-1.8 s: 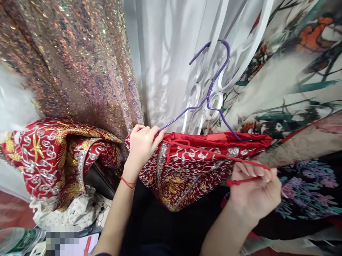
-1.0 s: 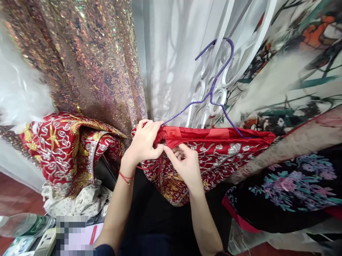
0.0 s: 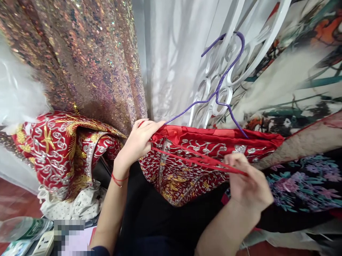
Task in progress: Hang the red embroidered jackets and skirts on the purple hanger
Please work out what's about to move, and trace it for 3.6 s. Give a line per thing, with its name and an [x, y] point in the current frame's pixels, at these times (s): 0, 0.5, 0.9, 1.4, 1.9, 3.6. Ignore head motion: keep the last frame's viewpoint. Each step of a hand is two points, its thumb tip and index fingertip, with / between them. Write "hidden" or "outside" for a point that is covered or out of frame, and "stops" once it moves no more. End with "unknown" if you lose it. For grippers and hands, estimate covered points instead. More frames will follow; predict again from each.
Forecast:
red embroidered skirt: [199, 164] [204, 157] [205, 158] [204, 163] [195, 172] [191, 183]
left hand: [146, 140]/[166, 123] [167, 141]/[167, 127] [169, 126]/[163, 133] [172, 124]/[165, 129] [159, 131]/[160, 128] [127, 131]/[131, 128]
right hand: [250, 167]/[239, 182] [167, 146]/[169, 147] [164, 142]/[164, 151] unknown

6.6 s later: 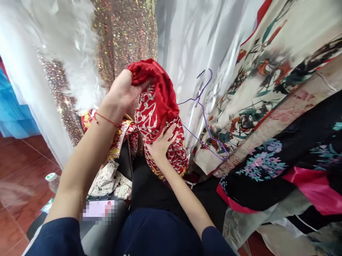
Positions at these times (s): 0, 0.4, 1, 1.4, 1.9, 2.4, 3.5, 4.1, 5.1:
red embroidered skirt: [159, 114] [134, 127] [94, 138] [104, 140] [108, 131] [80, 123] [161, 141] [186, 158] [186, 157]
left hand: [137, 75]/[144, 68] [87, 88]/[81, 83] [42, 152]/[55, 148] [82, 158]/[90, 153] [74, 148]/[80, 151] [48, 152]/[42, 132] [140, 116]/[143, 115] unknown
right hand: [146, 137]/[162, 124] [153, 114]/[151, 102] [115, 126]/[103, 111] [119, 138]/[101, 123] [107, 151]/[82, 146] [91, 104]/[91, 93] [185, 163]/[181, 162] [217, 170]/[219, 173] [243, 150]/[236, 151]

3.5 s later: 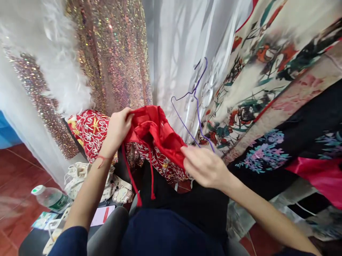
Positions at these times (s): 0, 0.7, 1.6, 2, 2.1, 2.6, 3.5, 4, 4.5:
red embroidered skirt: [158, 142] [185, 157] [185, 156] [187, 158] [188, 156] [188, 156] [187, 156] [184, 152] [184, 145]
purple wire hanger: [192, 100] [192, 100] [192, 100] [192, 100] [192, 100] [195, 95] stops
right hand: [186, 165]/[181, 165] [219, 167]/[221, 171] [244, 145]/[236, 146] [255, 145]/[247, 145] [251, 132]/[242, 132] [209, 118]/[204, 120] [212, 120]/[208, 112] [218, 119]/[213, 110] [218, 122]/[215, 116]

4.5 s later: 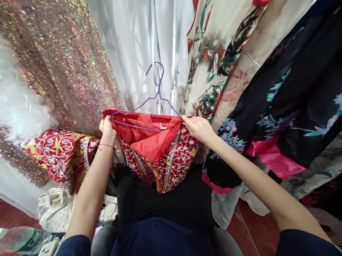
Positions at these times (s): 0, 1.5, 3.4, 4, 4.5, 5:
red embroidered skirt: [159, 149] [161, 150] [170, 150] [171, 150] [171, 149] [172, 146]
left hand: [111, 114]/[108, 118] [129, 127]/[126, 119] [139, 123]/[138, 126] [140, 124]/[138, 128] [140, 124]/[140, 125] [140, 166]/[139, 163]
right hand: [183, 122]/[181, 116] [140, 115]/[138, 116] [139, 156]/[141, 158] [140, 158]/[140, 162] [137, 159]/[140, 161] [136, 160]/[139, 162]

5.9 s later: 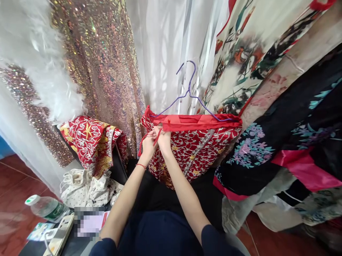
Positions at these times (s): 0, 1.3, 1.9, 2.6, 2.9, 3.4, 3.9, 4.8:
red embroidered skirt: [190, 146] [181, 150] [185, 147] [187, 146] [191, 146] [185, 147] [187, 145] [188, 143]
left hand: [156, 139]/[157, 139] [148, 105]/[152, 112] [148, 129]/[154, 121] [149, 131]/[153, 125] [153, 132]/[151, 121] [151, 138]/[153, 138] [155, 139]/[156, 140] [154, 124]/[161, 129]
right hand: [153, 126]/[150, 132] [190, 127]/[188, 125] [153, 134]/[152, 136] [154, 127]/[153, 133] [155, 124]/[153, 132] [152, 126]/[149, 133] [156, 117]/[153, 122] [160, 143]/[158, 143]

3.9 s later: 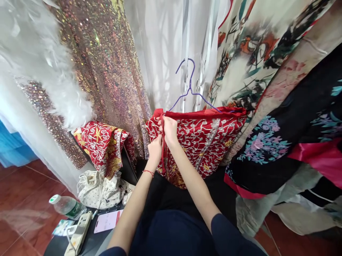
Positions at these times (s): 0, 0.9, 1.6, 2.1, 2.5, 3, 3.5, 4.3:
red embroidered skirt: [195, 144] [195, 142] [182, 148] [185, 149] [183, 147] [185, 150] [190, 147] [190, 145]
left hand: [161, 139]/[162, 139] [160, 124]/[167, 129] [161, 134]/[159, 136] [163, 136]/[161, 136] [162, 134]/[161, 136] [163, 132]/[163, 135] [163, 123]/[162, 126] [164, 116]/[162, 118]
right hand: [161, 118]/[158, 123] [167, 143]/[165, 143] [164, 115]/[167, 121] [163, 132]/[163, 134] [168, 117]/[167, 117] [175, 129]/[171, 133] [171, 128]/[169, 130] [164, 119]/[163, 122]

